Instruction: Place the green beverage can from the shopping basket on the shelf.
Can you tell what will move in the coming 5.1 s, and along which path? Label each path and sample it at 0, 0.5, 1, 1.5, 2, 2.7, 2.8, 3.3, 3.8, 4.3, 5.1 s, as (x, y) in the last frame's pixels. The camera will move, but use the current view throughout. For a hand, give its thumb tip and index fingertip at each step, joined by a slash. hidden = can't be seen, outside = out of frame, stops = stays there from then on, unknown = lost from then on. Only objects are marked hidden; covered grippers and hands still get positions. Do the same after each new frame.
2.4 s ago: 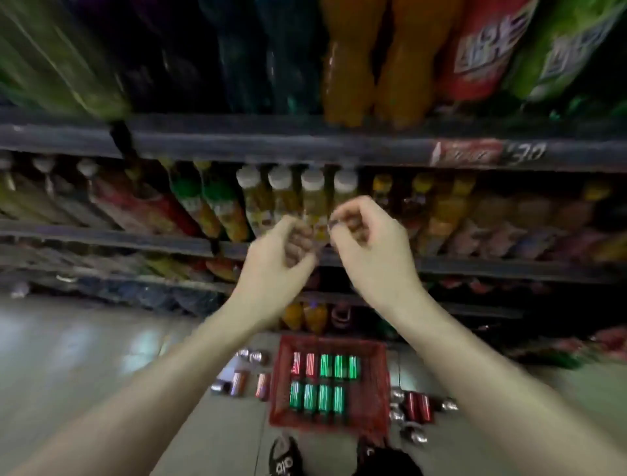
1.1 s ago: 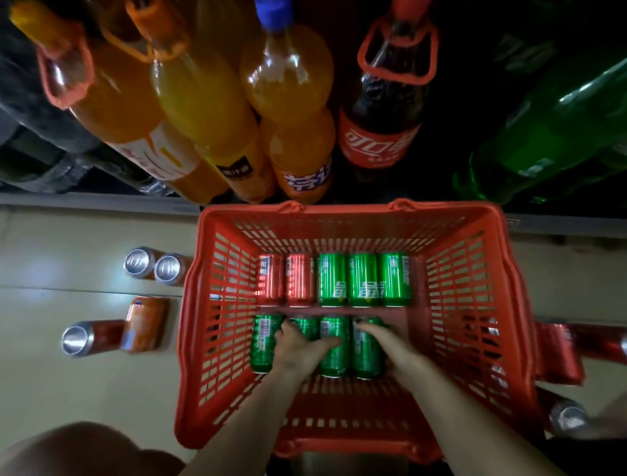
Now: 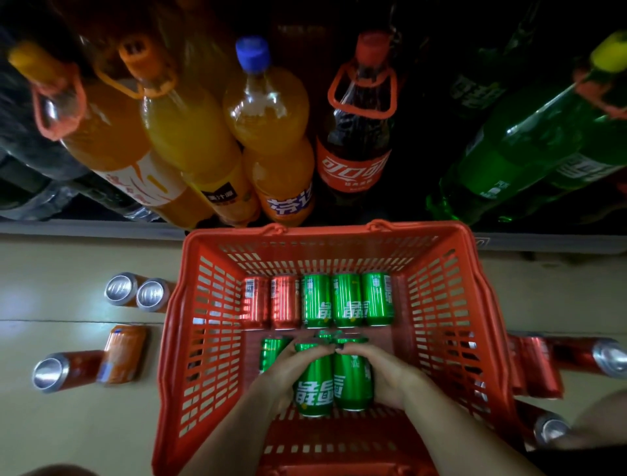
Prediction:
three green Sprite cans: (333, 375) (300, 347) hidden hidden hidden hidden hidden hidden hidden hidden hidden
left hand: (339, 354)/(321, 343) (333, 300)/(306, 214) unknown
right hand: (334, 354)/(327, 357) (288, 281)/(306, 246) unknown

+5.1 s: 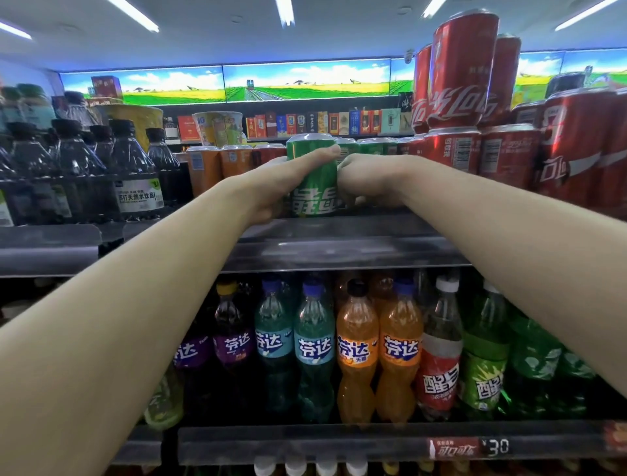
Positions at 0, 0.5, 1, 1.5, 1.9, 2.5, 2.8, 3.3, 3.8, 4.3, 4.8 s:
three green Sprite cans: (331, 177) (324, 177) (355, 173) (366, 168) (362, 169) hidden hidden hidden hidden hidden hidden
left hand: (342, 153)/(334, 175) (347, 142)/(309, 168) (349, 161)/(340, 178) (327, 191)/(334, 187) (310, 198)/(308, 191) outside outside outside outside outside outside
right hand: (354, 200)/(330, 202) (366, 187)/(340, 176) (370, 168)/(361, 133) (369, 191)/(370, 196) (369, 186)/(368, 191) outside outside outside outside outside outside

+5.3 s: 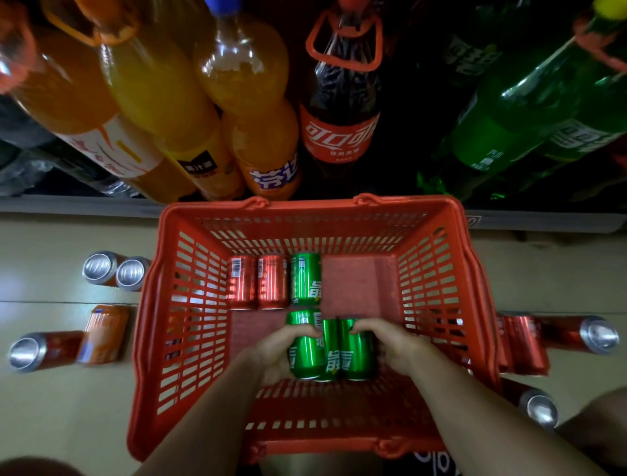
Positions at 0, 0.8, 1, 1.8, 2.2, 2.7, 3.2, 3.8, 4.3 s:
left hand: (322, 339)/(326, 330) (327, 355)/(325, 322) (315, 366)/(315, 285) unknown
right hand: (348, 335)/(348, 331) (335, 336)/(322, 332) (337, 332)/(314, 312) unknown

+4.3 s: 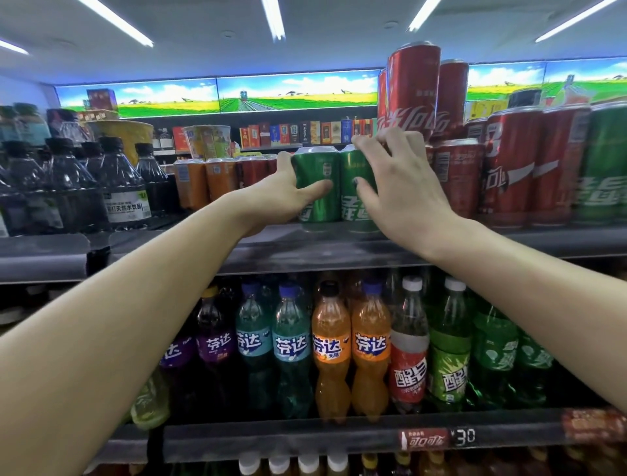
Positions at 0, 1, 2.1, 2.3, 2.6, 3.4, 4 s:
left hand: (333, 182)/(299, 159) (321, 140)/(322, 184) (276, 379)/(272, 378) outside outside outside outside
right hand: (360, 177)/(359, 138) (358, 197)/(356, 143) (309, 380)/(304, 358) outside outside outside outside

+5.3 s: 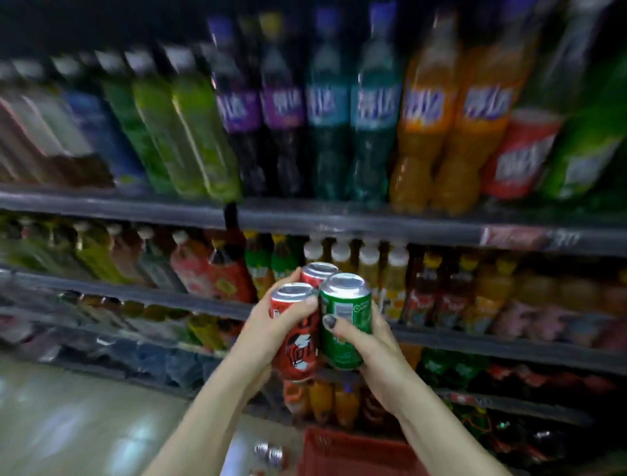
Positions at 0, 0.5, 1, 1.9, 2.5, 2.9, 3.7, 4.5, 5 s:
two red cola cans: (302, 324) outside outside outside outside stops
green Sprite can: (346, 322) hidden outside outside hidden outside outside outside outside
left hand: (319, 306)/(306, 273) outside outside outside outside outside outside outside outside
right hand: (317, 328)/(330, 291) outside outside outside unknown

